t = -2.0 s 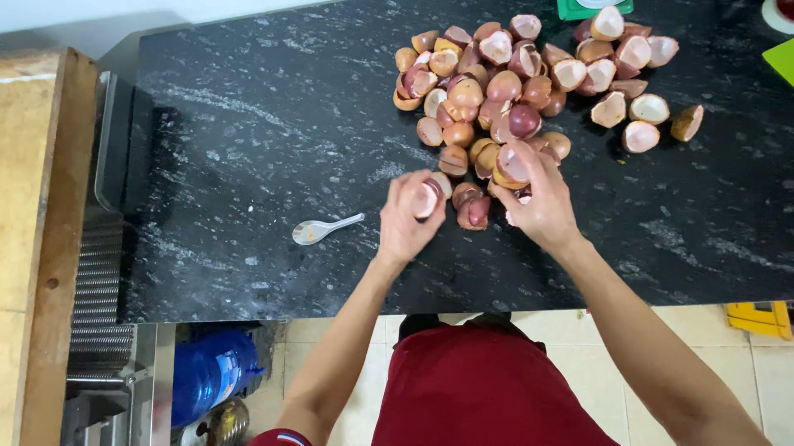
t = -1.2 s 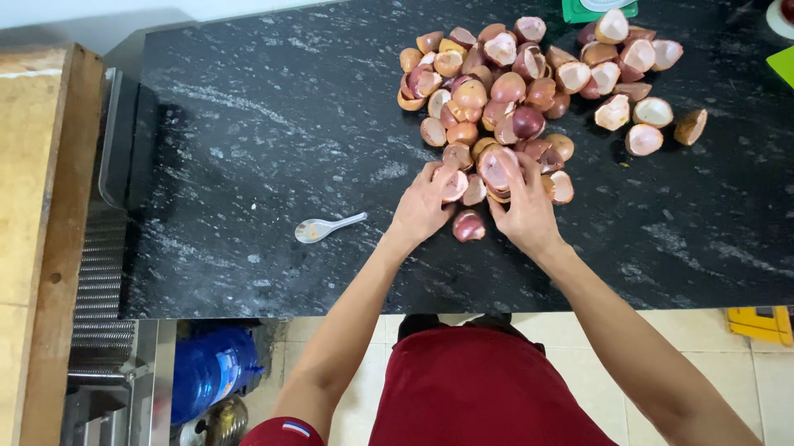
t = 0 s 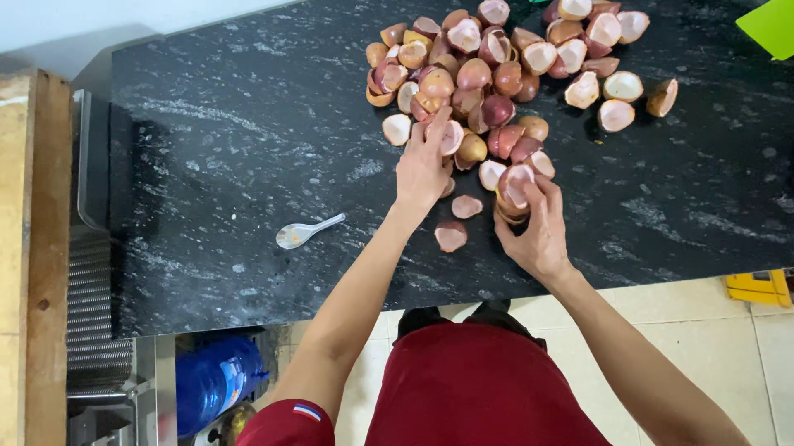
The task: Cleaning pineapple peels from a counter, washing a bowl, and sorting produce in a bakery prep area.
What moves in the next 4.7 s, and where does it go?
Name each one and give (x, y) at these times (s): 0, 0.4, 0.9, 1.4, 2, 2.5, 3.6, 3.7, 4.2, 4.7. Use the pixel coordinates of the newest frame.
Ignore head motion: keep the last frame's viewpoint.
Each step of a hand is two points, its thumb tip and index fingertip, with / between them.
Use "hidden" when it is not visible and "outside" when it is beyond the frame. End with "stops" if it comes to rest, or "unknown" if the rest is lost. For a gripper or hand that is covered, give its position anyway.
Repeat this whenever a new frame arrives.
stack of reddish passion fruit shells: (448, 138) (437, 134) (449, 170) (438, 168) (446, 169) outside outside outside hidden hidden
stack of orange and purple passion fruit shells: (515, 195) (522, 193) (508, 204) (465, 222) (533, 236) outside outside outside hidden hidden
left hand: (447, 163)/(446, 108) (446, 159)/(433, 107) (459, 194)/(446, 143) (447, 200)/(437, 139) (464, 201)/(453, 139) outside outside unknown
right hand: (498, 216)/(523, 182) (501, 216)/(534, 180) (480, 229)/(528, 181) (437, 238)/(466, 213) (493, 245)/(565, 231) outside unknown

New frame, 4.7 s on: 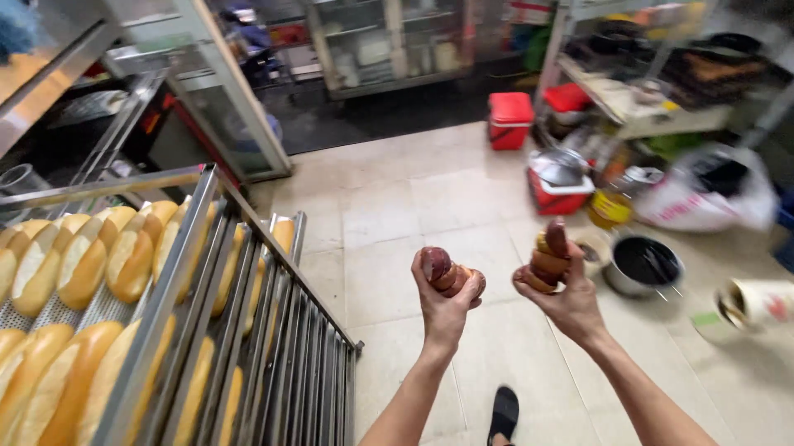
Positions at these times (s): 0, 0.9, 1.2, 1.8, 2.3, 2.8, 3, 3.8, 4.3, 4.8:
stack of reddish passion fruit shells: (450, 275) (357, 132) (342, 102) (293, 84) (273, 80) (271, 85) (266, 81) (243, 106) (243, 106) hidden
stack of orange and purple passion fruit shells: (546, 260) (417, 81) (394, 61) (321, 46) (275, 56) (238, 97) (243, 100) (242, 105) (242, 105) hidden
left hand: (474, 279)/(426, 250) (370, 62)/(343, 65) (352, 30)/(330, 32) (296, 12)/(278, 17) (265, 8)/(250, 14) (250, 16)/(243, 25) (242, 13)/(231, 23) (237, 49)/(237, 64) outside/(240, 3) outside/(327, 5)
right hand: (518, 285)/(553, 243) (400, 46)/(409, 23) (378, 25)/(384, 5) (310, 2)/outside (265, 11)/outside (232, 42)/(216, 32) (236, 44)/(226, 38) (255, 38)/(254, 43) (256, 29)/(255, 34) (305, 23)/(306, 28)

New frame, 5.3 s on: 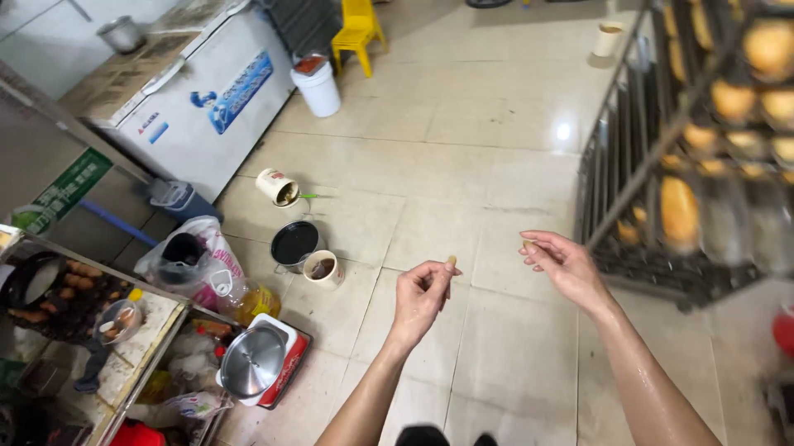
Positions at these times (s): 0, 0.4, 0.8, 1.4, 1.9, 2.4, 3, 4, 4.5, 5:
left hand: (452, 264)/(459, 277) (436, 111)/(445, 122) (472, 5)/(483, 21) outside outside outside outside outside outside outside
right hand: (532, 250)/(524, 236) (500, 88)/(497, 78) outside outside outside outside outside outside outside outside

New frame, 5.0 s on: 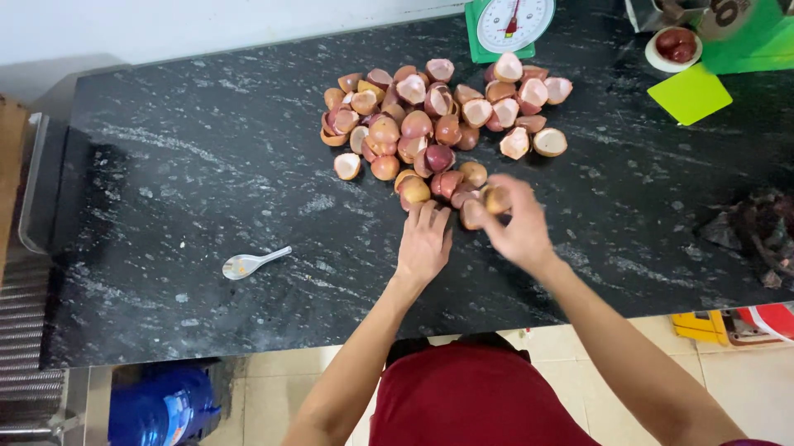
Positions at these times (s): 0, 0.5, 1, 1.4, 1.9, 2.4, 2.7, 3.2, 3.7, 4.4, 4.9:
short stack of purple passion fruit shells: (429, 217) (423, 223) (456, 189) (443, 200) (413, 203) (404, 202) (416, 214) (401, 202) (415, 200) (414, 213) (389, 200)
tall stack of brown passion fruit shells: (494, 201) (531, 169) (554, 148) (517, 138) (517, 142) (517, 147) (518, 149) (482, 170) (457, 180) (481, 215) (446, 219)
left hand: (451, 234)/(447, 211) (440, 238)/(444, 218) (478, 206)/(495, 183) (474, 222)/(487, 195) (440, 212)/(422, 181) (413, 207)/(395, 181) (435, 225)/(420, 188) (415, 202)/(396, 172) (434, 206)/(419, 176) (430, 219)/(410, 189) (407, 205)/(383, 176)
right hand: (477, 209)/(494, 179) (508, 178)/(529, 153) (537, 161)/(560, 127) (503, 150)/(517, 116) (505, 157)/(522, 116) (502, 165)/(522, 123) (503, 166)/(525, 125) (468, 190)/(486, 142) (447, 204)/(455, 156) (459, 238)/(489, 191) (438, 240)/(435, 191)

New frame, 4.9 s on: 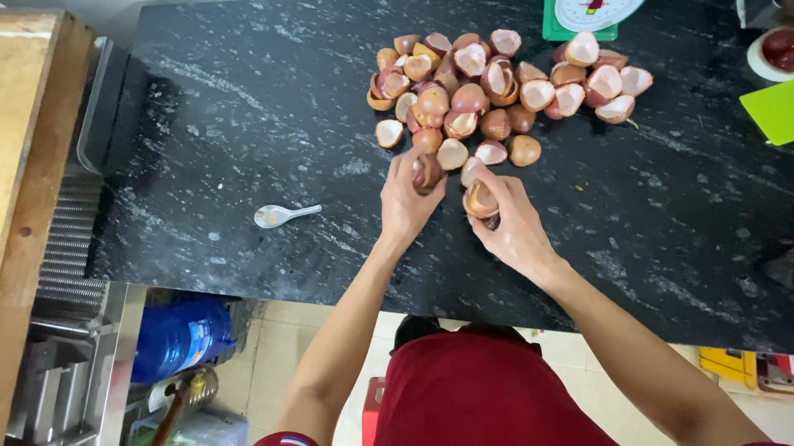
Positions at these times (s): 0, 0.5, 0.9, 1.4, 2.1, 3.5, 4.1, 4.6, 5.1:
short stack of purple passion fruit shells: (426, 172) (461, 148) (466, 148) (496, 170) (393, 111) outside outside outside hidden
tall stack of brown passion fruit shells: (483, 202) (528, 201) (536, 196) (546, 193) (541, 196) outside outside outside hidden
left hand: (443, 181)/(424, 146) (473, 170)/(471, 119) (480, 164)/(464, 119) (495, 191)/(508, 147) (405, 116)/(379, 73) outside outside unknown
right hand: (470, 222)/(476, 170) (512, 220)/(533, 173) (519, 217)/(549, 165) (525, 215)/(560, 161) (517, 210)/(559, 163) outside unknown

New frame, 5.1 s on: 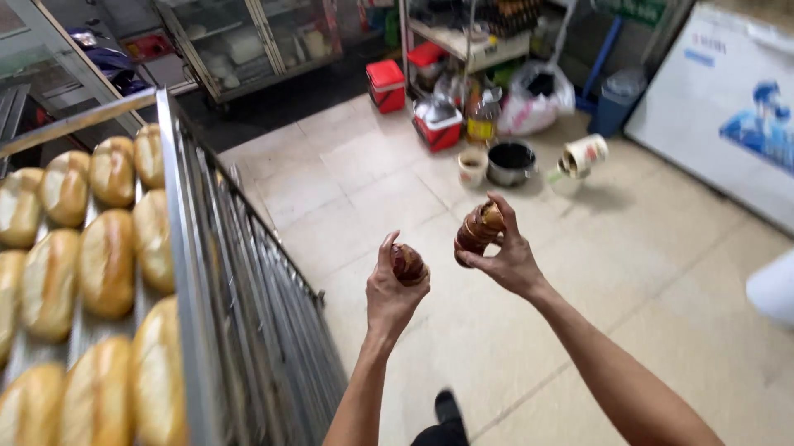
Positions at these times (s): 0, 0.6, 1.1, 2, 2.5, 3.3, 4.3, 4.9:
short stack of purple passion fruit shells: (407, 265) (380, 75) (295, 36) outside outside (89, 2) (76, 20) hidden
tall stack of brown passion fruit shells: (479, 232) (426, 57) (318, 11) outside outside (84, 37) (84, 37) hidden
left hand: (428, 275)/(396, 230) (395, 86)/(372, 64) (307, 42)/(282, 33) outside outside (97, 4)/(79, 8) (87, 13)/(86, 26) outside
right hand: (462, 257)/(489, 196) (418, 70)/(427, 31) (317, 22)/outside outside outside (89, 31)/(69, 21) (106, 33)/(104, 39) (140, 2)/(140, 9)

